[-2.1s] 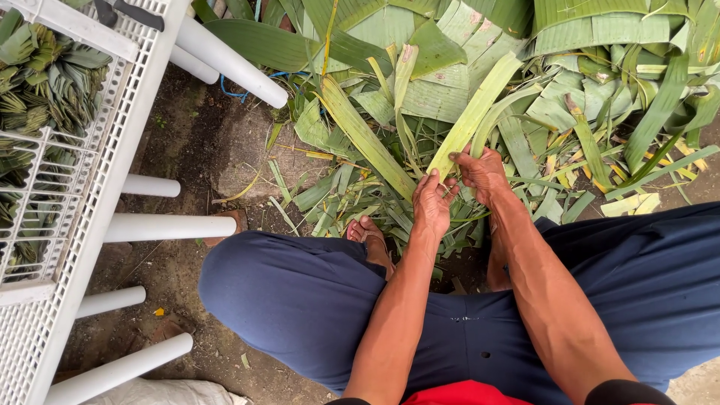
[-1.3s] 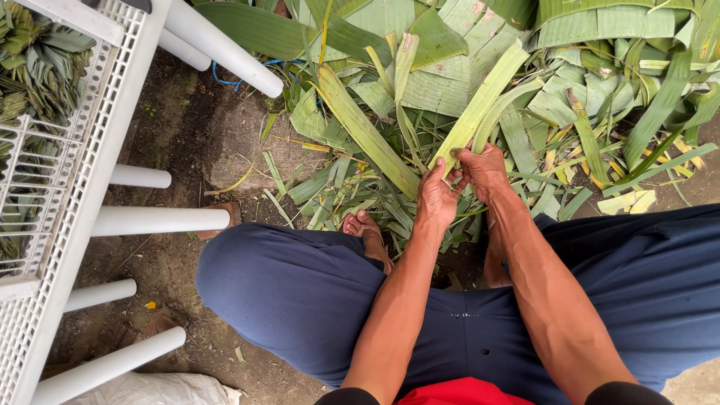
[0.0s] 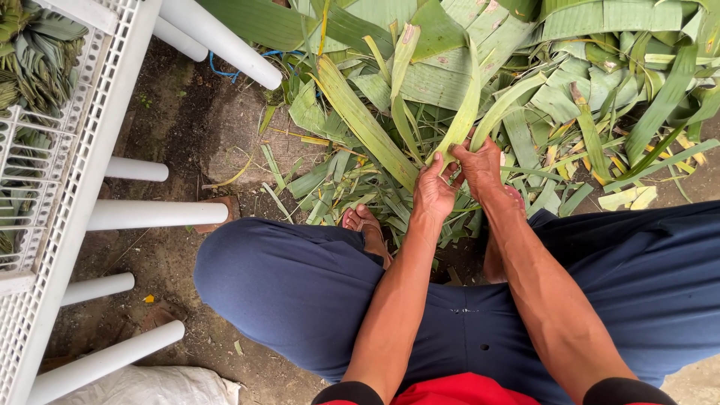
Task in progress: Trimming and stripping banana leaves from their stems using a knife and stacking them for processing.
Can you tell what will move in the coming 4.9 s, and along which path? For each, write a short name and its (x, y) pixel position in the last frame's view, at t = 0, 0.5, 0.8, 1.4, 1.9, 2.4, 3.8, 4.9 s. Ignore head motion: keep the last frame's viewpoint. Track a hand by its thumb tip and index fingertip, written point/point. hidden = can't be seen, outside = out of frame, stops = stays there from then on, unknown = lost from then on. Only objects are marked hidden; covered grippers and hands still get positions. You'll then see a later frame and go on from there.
pale green banana leaf strip: (465, 113) (475, 105) (531, 69) (472, 115) (488, 115) (498, 103) (486, 106) (473, 113)
wide yellow-green banana leaf piece with brown spot: (398, 99) (403, 94) (394, 101) (402, 101) (401, 99) (408, 94) (415, 98) (426, 86)
bunch of narrow banana leaf strips: (493, 114) (506, 103) (505, 105) (503, 108) (518, 110) (523, 107) (514, 105) (501, 110)
left hand: (439, 149)/(439, 155) (440, 150)/(439, 159) (425, 150)/(428, 157) (428, 152)/(432, 161) (430, 148)/(434, 170) (435, 150)/(441, 165) (436, 154)/(448, 168) (461, 160)/(456, 165)
right hand: (449, 148)/(458, 139) (460, 122)/(487, 119) outside/(673, 3) (457, 138)/(464, 144) (469, 134)/(476, 139) (471, 128)/(483, 133) (456, 128)/(467, 134) (454, 146)/(470, 154)

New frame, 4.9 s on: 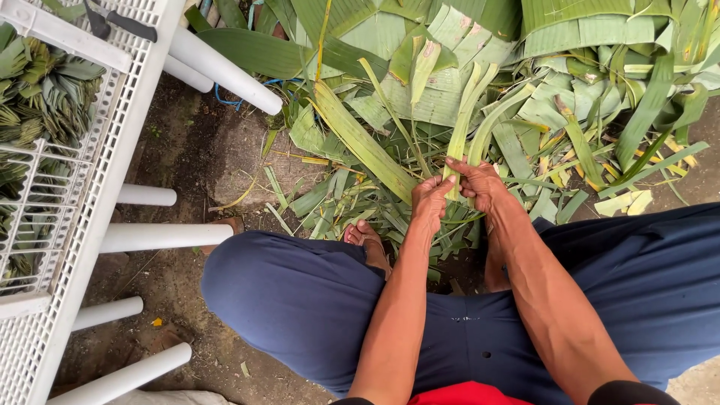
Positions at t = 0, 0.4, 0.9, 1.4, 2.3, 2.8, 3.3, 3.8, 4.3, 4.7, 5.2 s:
long olive-green banana leaf strip: (362, 145) (361, 143) (363, 139) (363, 139) (359, 146) (359, 149) (360, 148) (357, 144) (347, 140) (356, 136) (351, 143)
pale green banana leaf strip: (461, 129) (460, 129) (459, 127) (455, 133) (452, 135) (464, 136) (474, 116) hidden hidden hidden hidden
wide yellow-green banana leaf piece with brown spot: (415, 107) (415, 109) (414, 106) (412, 113) (408, 117) (410, 115) (407, 119) (434, 118) (425, 117) (446, 114) (441, 119)
bunch of narrow banana leaf strips: (487, 126) (512, 118) (496, 107) (489, 108) (509, 145) (488, 133) (480, 137) (460, 126) (508, 130) (482, 131) (506, 129)
left hand: (453, 174)/(449, 179) (450, 177)/(446, 181) (449, 177)/(444, 182) (448, 178)/(441, 183) (450, 178)/(444, 184) (449, 182)/(446, 185) (436, 187)/(442, 190) (448, 190)/(444, 181) (409, 171)/(405, 162) (422, 169)/(422, 163) (409, 169)/(405, 161)
right hand: (445, 161)/(461, 168) (476, 138)/(478, 136) (462, 137)/(466, 125) (465, 135)/(462, 130) (484, 146)/(464, 159) (446, 152)/(440, 161) (453, 151)/(451, 162) (433, 169)/(443, 172) (487, 134)/(474, 144) (440, 160)/(452, 167) (474, 140)/(466, 145)

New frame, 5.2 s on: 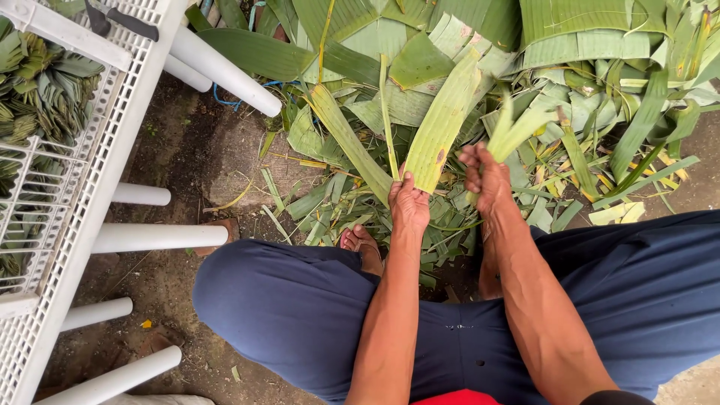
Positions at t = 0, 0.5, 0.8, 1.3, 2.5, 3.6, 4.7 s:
bunch of narrow banana leaf strips: (506, 135) (499, 135) (489, 137) (495, 135) (479, 136) (480, 137) (491, 138)
left hand: (408, 173)/(404, 164) (404, 178)/(402, 169) (404, 178)/(401, 169) (404, 177)/(401, 168) (416, 177)/(414, 171) (409, 174)/(411, 178) (409, 179)/(409, 177)
right hand: (474, 145)/(467, 150) (467, 152)/(460, 160) (453, 159)/(449, 167) (463, 155)/(455, 163) (439, 169)/(445, 170) (443, 166)/(449, 164) (456, 159)/(456, 156)

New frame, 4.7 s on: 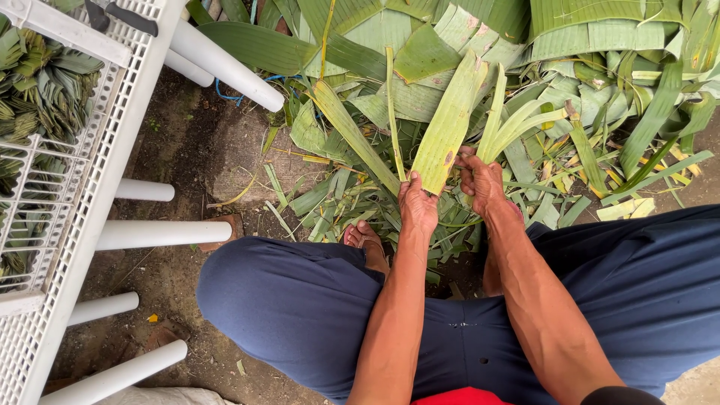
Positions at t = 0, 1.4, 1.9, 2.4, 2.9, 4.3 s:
wide yellow-green banana leaf piece with brown spot: (450, 124) (455, 129) (455, 127) (427, 126) (447, 125) (458, 127)
bunch of narrow banana leaf strips: (497, 133) (518, 109) (547, 78) (531, 103) (513, 128) (497, 126)
left hand: (413, 175)/(413, 173) (407, 181)/(408, 182) (402, 179)/(404, 177) (399, 175)/(401, 173) (415, 167)/(417, 170) (428, 175)/(427, 170)
right hand: (461, 155)/(461, 151) (483, 119)/(483, 127) (520, 96)/(519, 105) (692, 4)/(686, 24) (472, 152)/(470, 159) (462, 161)/(473, 164)

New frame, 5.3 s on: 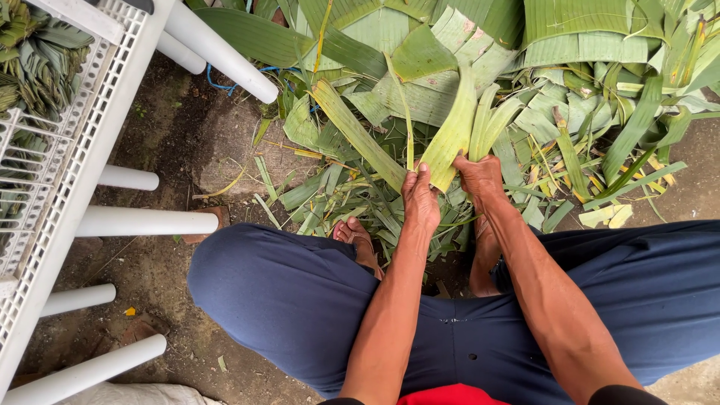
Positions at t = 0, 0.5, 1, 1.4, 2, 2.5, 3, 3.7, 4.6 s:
wide yellow-green banana leaf piece with brown spot: (452, 133) (469, 128) (421, 132) (445, 125) (422, 116) (443, 127) (446, 130) (452, 131) (454, 132)
bunch of narrow banana leaf strips: (488, 126) (566, 92) (641, 90) (497, 130) (509, 131) (507, 125) (498, 130) (487, 131) (487, 132)
left hand: (422, 170)/(421, 164) (415, 168)/(414, 165) (398, 165)/(400, 163) (416, 167)/(420, 168) (402, 162)/(415, 180) (412, 165)/(420, 173) (417, 165)/(422, 174) (421, 164)/(426, 172) (427, 165)/(430, 174)
right hand: (455, 158)/(461, 167) (550, 102)/(545, 103) (578, 90)/(563, 107) (451, 151)/(460, 158) (467, 144)/(474, 153) (460, 151)/(471, 159) (465, 156)/(459, 155) (444, 163)/(453, 166) (445, 165)/(452, 167)

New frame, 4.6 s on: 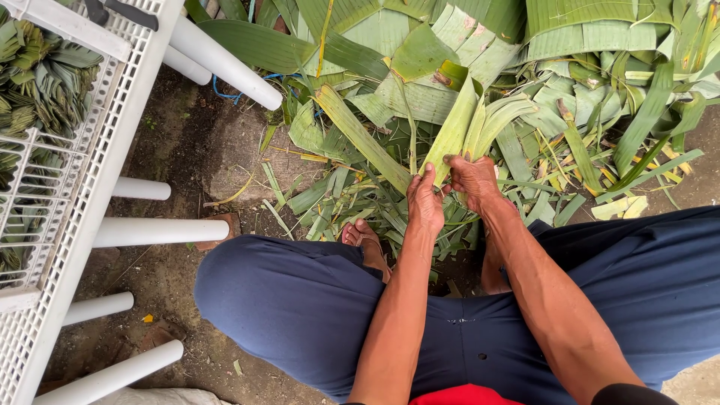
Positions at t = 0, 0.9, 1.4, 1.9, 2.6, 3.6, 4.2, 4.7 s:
wide yellow-green banana leaf piece with brown spot: (453, 129) (491, 114) (426, 131) (453, 122) (447, 130) (445, 128) (441, 130) (453, 130)
bunch of narrow banana leaf strips: (487, 127) (602, 57) (578, 98) (503, 128) (522, 125) (477, 124) (472, 127) (487, 120)
left hand: (428, 163)/(431, 172) (423, 168)/(424, 171) (405, 166)/(411, 174) (425, 164)/(433, 175) (441, 172)/(435, 183) (433, 167)/(427, 182) (429, 167)/(427, 169) (426, 164)/(434, 169)
right hand: (447, 163)/(454, 164) (570, 60)/(577, 69) (499, 123)/(495, 138) (456, 155)/(462, 162) (494, 150)/(490, 142) (442, 162)/(446, 161) (438, 167)/(442, 165) (450, 140)/(456, 150)

